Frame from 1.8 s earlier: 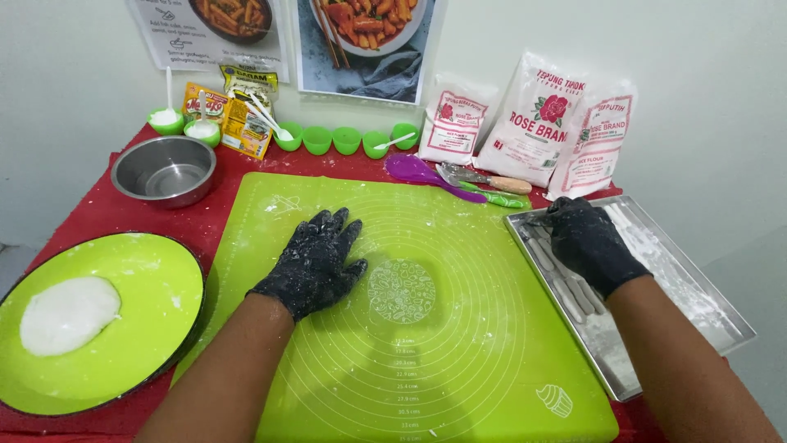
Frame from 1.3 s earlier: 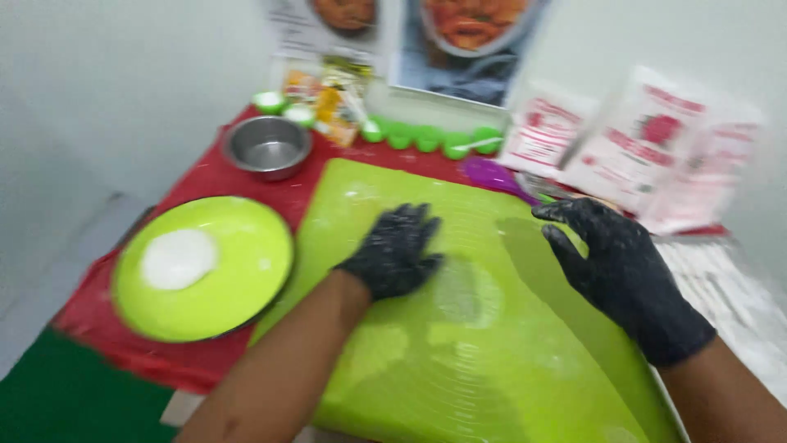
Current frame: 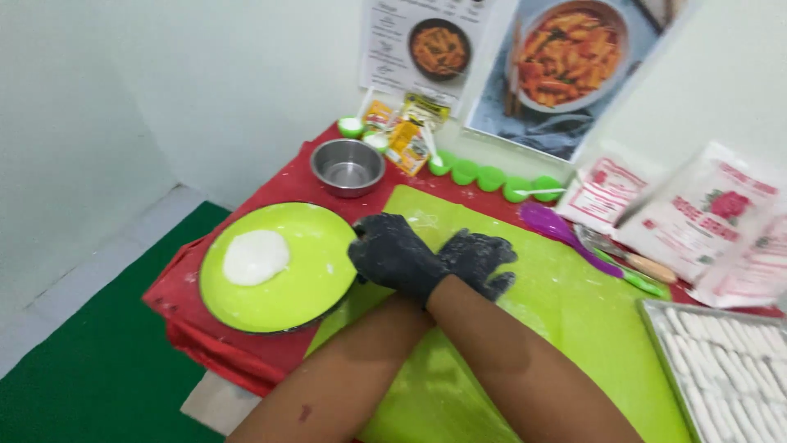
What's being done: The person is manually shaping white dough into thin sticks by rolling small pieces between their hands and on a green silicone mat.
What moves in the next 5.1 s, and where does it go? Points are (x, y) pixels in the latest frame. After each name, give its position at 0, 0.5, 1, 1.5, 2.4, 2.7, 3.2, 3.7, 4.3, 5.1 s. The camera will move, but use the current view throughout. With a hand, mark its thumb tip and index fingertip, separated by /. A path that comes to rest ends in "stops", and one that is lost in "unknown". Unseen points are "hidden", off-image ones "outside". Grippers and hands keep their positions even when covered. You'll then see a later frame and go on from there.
green plate with black rim: (280, 267) (507, 242) (521, 316) (522, 333) (527, 338) (527, 346) (540, 351) (534, 355) (532, 356) (543, 345)
white dough lump: (256, 257) (465, 214) (485, 293) (483, 312) (485, 338) (489, 355) (537, 392) (531, 322) (506, 342) (524, 349)
left hand: (492, 209)/(498, 209) (453, 192)/(488, 207) (485, 249)/(484, 239) (488, 265)/(482, 259) (487, 266)/(483, 268) (493, 271)/(489, 270) (495, 279)/(491, 280) (493, 282)/(483, 286) stops
right hand: (351, 246)/(360, 250) (576, 247)/(573, 248) (584, 303)/(582, 298) (528, 326)/(533, 286) (466, 361)/(477, 290) (482, 385)/(469, 328) (537, 426)/(507, 369) (531, 325)/(533, 291) (491, 351)/(484, 314) (503, 368)/(511, 313)

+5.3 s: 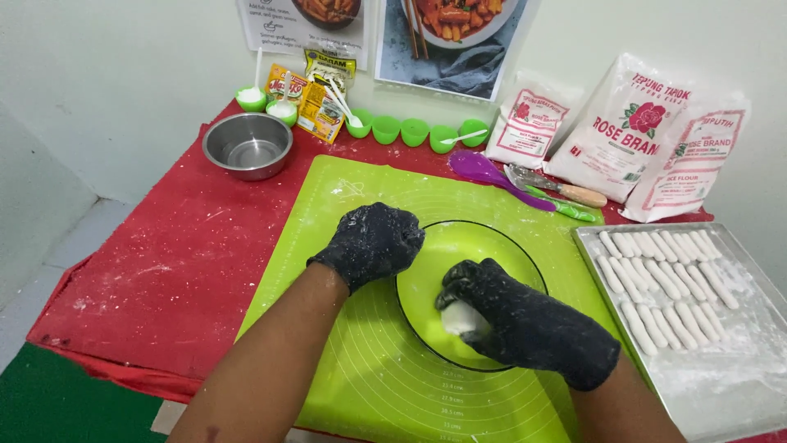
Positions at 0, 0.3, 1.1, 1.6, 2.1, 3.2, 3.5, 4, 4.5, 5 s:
green plate with black rim: (472, 294) (468, 263) (465, 273) (467, 271) (472, 268) (477, 271) stops
white dough lump: (462, 316) (472, 277) (462, 291) (460, 292) (485, 254) (439, 251) (432, 276) (450, 280) (462, 309) (470, 275)
left hand: (412, 235)/(404, 245) (406, 236)/(389, 243) (409, 229)/(405, 228) (411, 224)/(407, 225) (413, 229)/(410, 218) (422, 234)/(418, 220) (420, 237)/(420, 227) (417, 235)/(411, 237) stops
right hand: (456, 329)/(441, 303) (486, 300)/(468, 247) (456, 301)/(441, 263) (450, 326)/(439, 272) (474, 270)/(466, 236) (426, 260)/(421, 233) (422, 282)/(404, 257) (462, 308)/(460, 237) (448, 334)/(432, 299) (466, 265)/(445, 239)

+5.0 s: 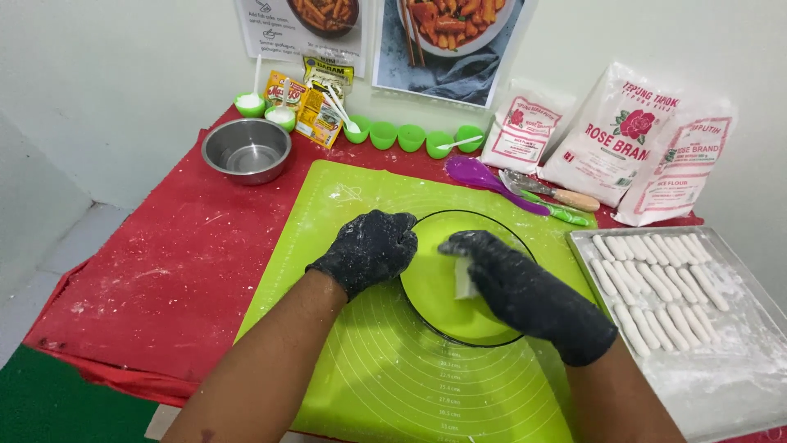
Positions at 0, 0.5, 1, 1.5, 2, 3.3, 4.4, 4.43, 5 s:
green plate with black rim: (470, 277) (471, 276) (467, 283) (216, 251) stops
white dough lump: (466, 276) (462, 285) (486, 234) (461, 256) (438, 218) (452, 180) (450, 216) (450, 218) (497, 230)
left hand: (411, 237)/(410, 234) (413, 237)/(411, 227) (416, 231)/(413, 212) (467, 225)/(475, 196) (466, 208)/(463, 192) (416, 134)/(455, 145) (431, 170)/(471, 181) (431, 169)/(472, 180) (449, 179)/(490, 201)
right hand: (463, 266)/(442, 240) (452, 306)/(443, 258) (454, 264)/(471, 193) (422, 273)/(452, 189) (503, 221)/(514, 195) (529, 134)/(499, 125) (450, 229)/(453, 164) (448, 233)/(450, 166) (471, 207)/(476, 209)

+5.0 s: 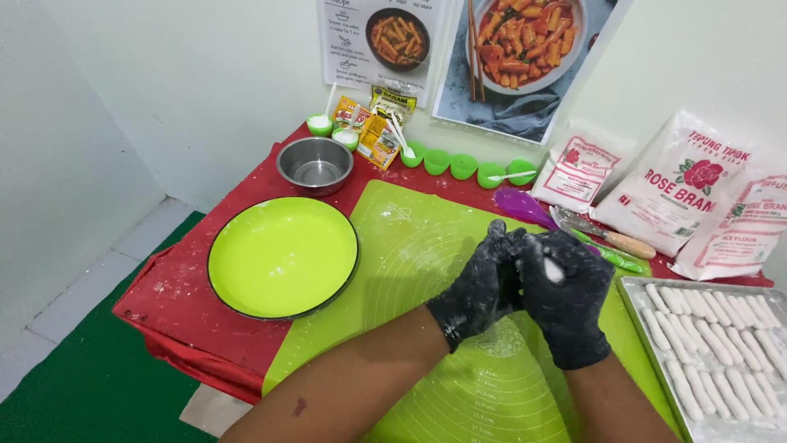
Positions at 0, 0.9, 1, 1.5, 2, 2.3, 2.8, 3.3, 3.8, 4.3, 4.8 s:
white dough lump: (548, 268) (565, 261) (560, 260) (507, 249) (530, 245) (494, 249) (574, 273) (502, 248) (565, 248) (510, 250) (538, 247)
left hand: (503, 213)/(543, 238) (501, 210)/(537, 226) (493, 210)/(531, 230) (483, 203)/(513, 221) (503, 208)/(534, 215) (485, 200)/(510, 226) (505, 213)/(541, 235) (487, 199)/(511, 217) (511, 214)/(548, 235) (483, 201)/(510, 220) (513, 209)/(549, 216)
right hand: (525, 243)/(530, 245) (540, 240)/(554, 250) (587, 227)/(555, 240) (481, 274)/(503, 212) (495, 282)/(494, 212) (505, 282)/(520, 212) (582, 254)/(629, 239) (492, 273)/(517, 211) (568, 239)/(556, 241) (485, 268)/(511, 216) (535, 260)/(562, 209)

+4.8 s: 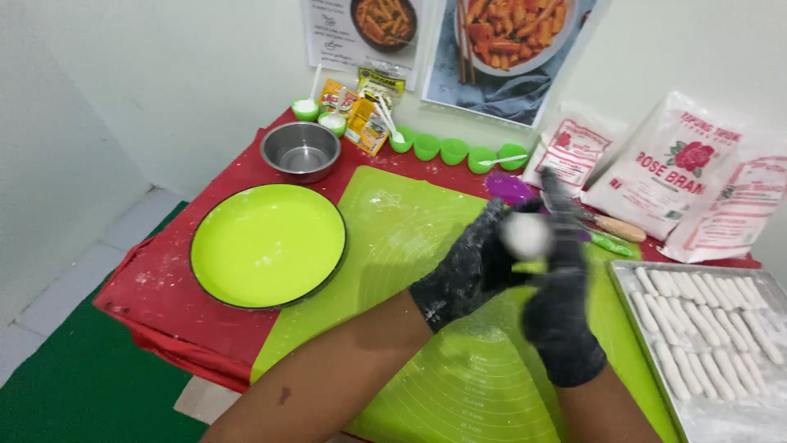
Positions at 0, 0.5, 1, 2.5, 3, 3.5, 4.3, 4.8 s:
green plate with black rim: (268, 246) (268, 246) (268, 246) (268, 246) (268, 246) (268, 246) (267, 255) (301, 261)
white dough lump: (525, 235) (508, 248) (482, 221) (483, 235) (442, 180) (299, 219) (303, 235) (338, 236)
left hand: (499, 197)/(536, 203) (473, 194)/(520, 199) (467, 180)/(496, 192) (471, 177)/(497, 201) (458, 144)/(464, 149) (310, 223)/(308, 203) (226, 214)/(216, 216) (249, 211)/(249, 218)
right hand: (521, 249)/(548, 196) (478, 245)/(488, 211) (515, 274)/(489, 201) (464, 253)/(482, 204) (513, 250)/(521, 192) (481, 252)/(491, 197) (471, 260)/(474, 208) (477, 252)/(487, 197)

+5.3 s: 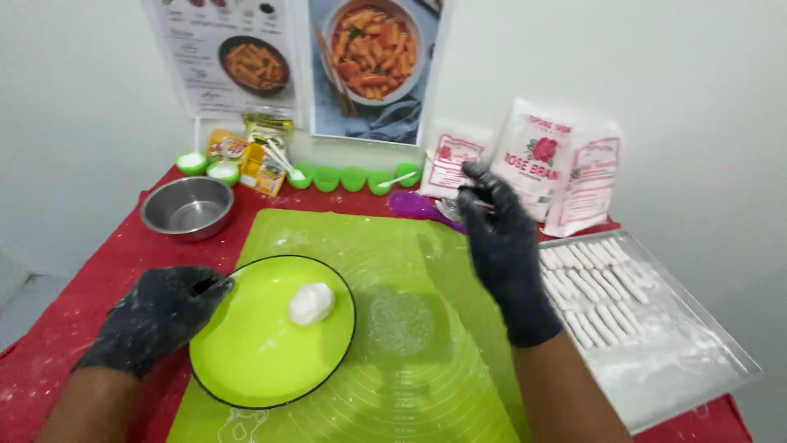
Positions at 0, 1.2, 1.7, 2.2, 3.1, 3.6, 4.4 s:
Rose Brand rice flour bag: (584, 182) (612, 182) (480, 165) (171, 123) (224, 151) (223, 163) (234, 174)
white plastic spoon: (397, 180) (397, 180) (397, 180) (397, 180) (397, 180) (391, 184) (395, 196)
right hand: (465, 198)/(468, 168) (654, 143)/(641, 142) unknown

